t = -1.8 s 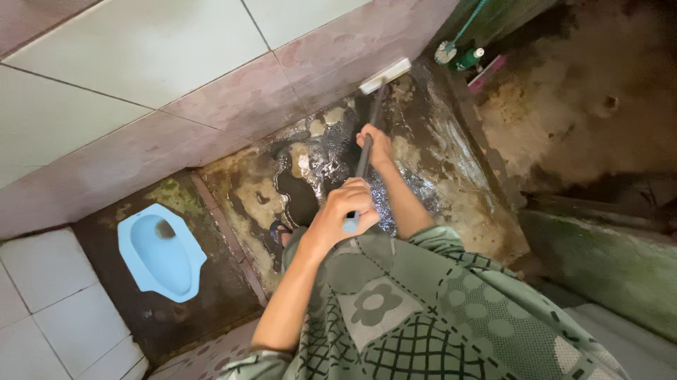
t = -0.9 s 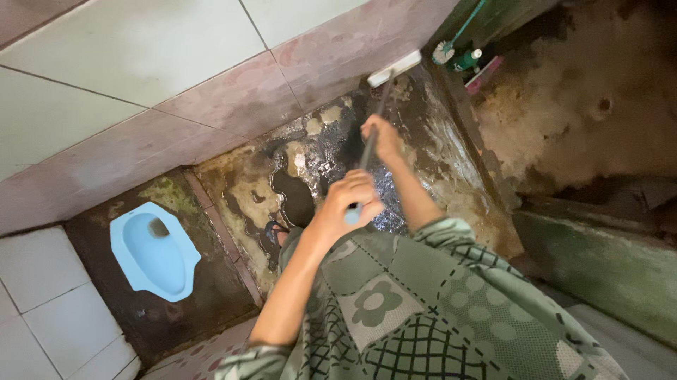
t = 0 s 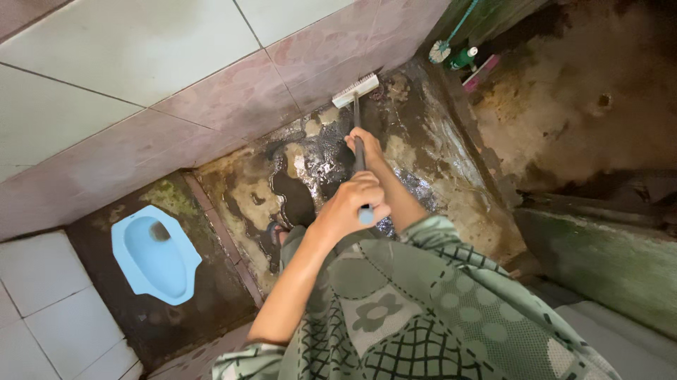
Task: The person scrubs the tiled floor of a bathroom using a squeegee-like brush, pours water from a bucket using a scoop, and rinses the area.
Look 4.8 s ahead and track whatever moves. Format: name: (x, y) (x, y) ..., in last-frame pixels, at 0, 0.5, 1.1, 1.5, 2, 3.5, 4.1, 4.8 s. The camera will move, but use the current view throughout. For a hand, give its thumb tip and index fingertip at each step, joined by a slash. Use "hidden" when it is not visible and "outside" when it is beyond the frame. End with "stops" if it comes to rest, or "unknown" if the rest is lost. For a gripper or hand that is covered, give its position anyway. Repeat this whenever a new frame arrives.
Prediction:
long-handled floor brush with white head: (355, 91) (368, 80) (386, 58) (417, 68) (412, 67) (394, 107) stops
left hand: (389, 207)/(370, 206) (407, 219)/(387, 211) (431, 127)/(418, 118) (462, 11)/outside (459, 14)/outside (345, 317)/(333, 322) outside outside
right hand: (350, 139)/(350, 141) (359, 139)/(367, 137) (382, 86)/(389, 87) outside/(464, 8) outside (313, 304)/(315, 304) outside (419, 371)/(413, 366)

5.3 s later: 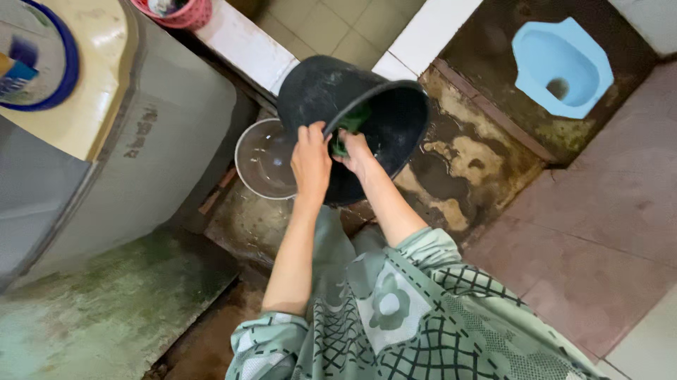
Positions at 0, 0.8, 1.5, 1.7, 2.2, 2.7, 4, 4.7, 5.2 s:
black plastic bucket: (354, 125) (330, 115) (301, 71) (302, 66) (302, 66) (302, 66) (302, 66) (303, 66) (341, 71)
green plastic water scoop: (352, 122) (315, 121) (427, 116) (458, 181) (632, 301) (474, 336) (570, 252) (515, 226) (413, 177)
left hand: (326, 141)/(322, 126) (276, 102)/(266, 98) (254, 73)/(230, 38) (369, 94)/(373, 64) (509, 232)/(535, 222) (453, 248)/(463, 245) (431, 209)/(434, 202) (281, 118)/(281, 102) (278, 102)/(261, 73)
right hand: (336, 127)/(333, 130) (324, 157)/(320, 145) (405, 192)/(420, 160) (422, 231)/(429, 210) (578, 290)/(579, 292) (427, 327)/(446, 326) (513, 264)/(529, 248) (455, 224)/(485, 221) (396, 214)/(408, 202)

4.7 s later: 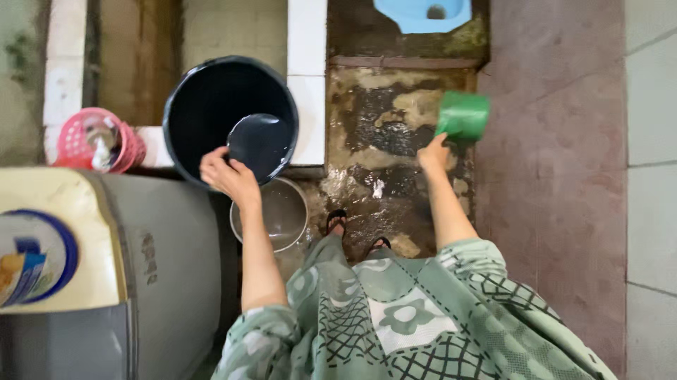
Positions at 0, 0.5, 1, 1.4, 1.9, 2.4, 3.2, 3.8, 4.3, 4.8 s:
black plastic bucket: (231, 123) (261, 109) (295, 74) (306, 83) (303, 108) (335, 101) (367, 121) (195, 125) (184, 137) (196, 153)
green plastic water scoop: (462, 116) (365, 136) (352, 148) (389, 167) (489, 206) (508, 180) (447, 167) (411, 80) (282, 34) (249, 62)
left hand: (236, 165)/(226, 152) (226, 157)/(199, 144) (313, 149)/(320, 144) (312, 148)/(316, 126) (285, 160)/(263, 138) (321, 151)/(311, 123) (349, 166)/(346, 144) (198, 184)/(167, 185) (193, 186)/(170, 194) (229, 54)/(204, 45)
right hand: (426, 151)/(445, 132) (374, 174)/(377, 160) (359, 179)/(358, 166) (404, 195)/(403, 190) (464, 201)/(464, 200) (467, 204)/(491, 193) (443, 203)/(451, 184) (403, 140)/(413, 109) (303, 73)/(310, 62) (273, 75)/(268, 65)

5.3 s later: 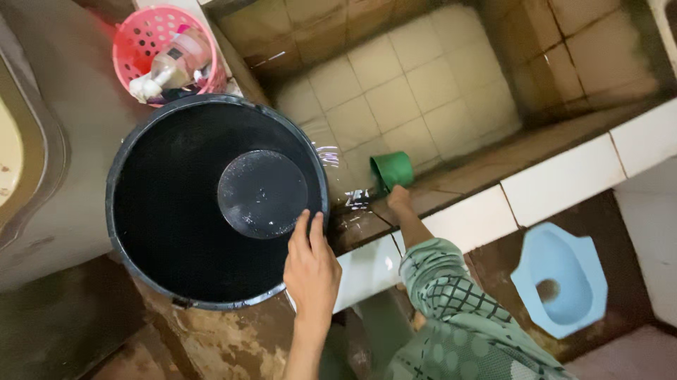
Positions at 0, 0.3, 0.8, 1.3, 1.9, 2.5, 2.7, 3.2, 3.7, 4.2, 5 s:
green plastic water scoop: (391, 171) (358, 186) (366, 204) (495, 376) outside outside outside outside outside outside outside
left hand: (320, 240)/(315, 215) (319, 237)/(316, 217) (319, 302)/(305, 280) outside outside outside outside outside outside outside outside
right hand: (390, 190)/(392, 188) (349, 198)/(355, 194) (426, 251)/(414, 229) outside outside outside outside outside outside outside outside

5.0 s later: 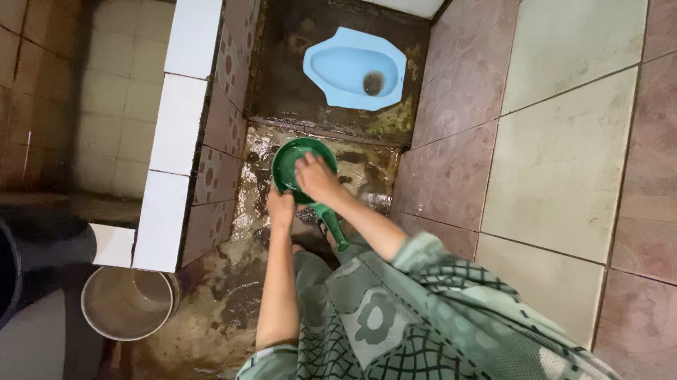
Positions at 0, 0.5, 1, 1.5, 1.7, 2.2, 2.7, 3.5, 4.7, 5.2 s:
black plastic bucket: (32, 259) (32, 259) (32, 259) (32, 259) (32, 259) (32, 259) (32, 259) (32, 259) (32, 259) outside
green plastic water scoop: (304, 171) (301, 173) (343, 177) (445, 101) (444, 129) (369, 118) (311, 132) (201, 177) (102, 193) (59, 168)
left hand: (287, 193)/(281, 175) (296, 195)/(291, 182) (296, 193)/(281, 188) (293, 184)/(291, 174) (296, 176)/(295, 165) (286, 186)/(282, 175) (237, 234)/(229, 226) (201, 357)/(189, 357) (73, 346)/(62, 343) (0, 296)/(20, 290)
right hand: (300, 174)/(300, 171) (316, 169)/(324, 170) (345, 187)/(348, 186) (432, 117)/(434, 113) (441, 154)/(442, 149) (362, 140)/(366, 132) (329, 162)/(321, 147) (244, 230)/(223, 209) (119, 244)/(113, 220) (76, 199)/(76, 190)

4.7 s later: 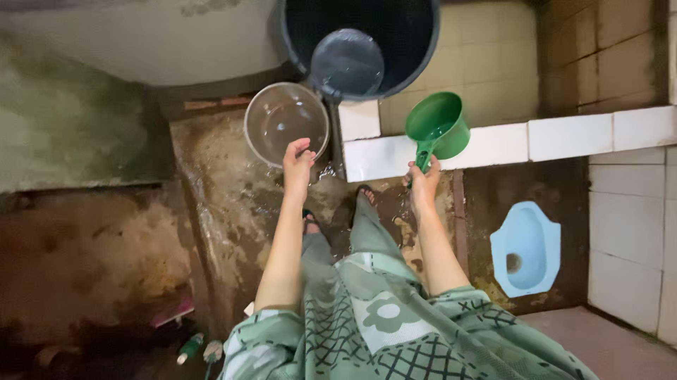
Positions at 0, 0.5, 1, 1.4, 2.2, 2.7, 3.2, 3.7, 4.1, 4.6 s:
black plastic bucket: (358, 40) (347, 34) (379, 52) (431, 55) (442, 49) (438, 85) (415, 77) (422, 39) (371, 62) (358, 84)
green plastic water scoop: (437, 127) (439, 72) (502, 130) (513, 136) stops
left hand: (307, 154)/(306, 142) (352, 89)/(344, 90) (368, 110)/(368, 111) (414, 103)/(412, 102) (410, 83)/(394, 76) (370, 86)/(361, 78) (367, 92)/(363, 84) (380, 67)/(367, 70) (329, 87)/(307, 67) (339, 137)/(301, 119)
right hand: (412, 168)/(428, 153) (431, 110)/(433, 102) (484, 167)/(484, 165) (489, 168)/(494, 172) (470, 79)/(478, 75) (420, 83)/(421, 87) (437, 71)/(443, 72) (487, 41)/(498, 39) (428, 100)/(438, 98) (444, 137)/(444, 136)

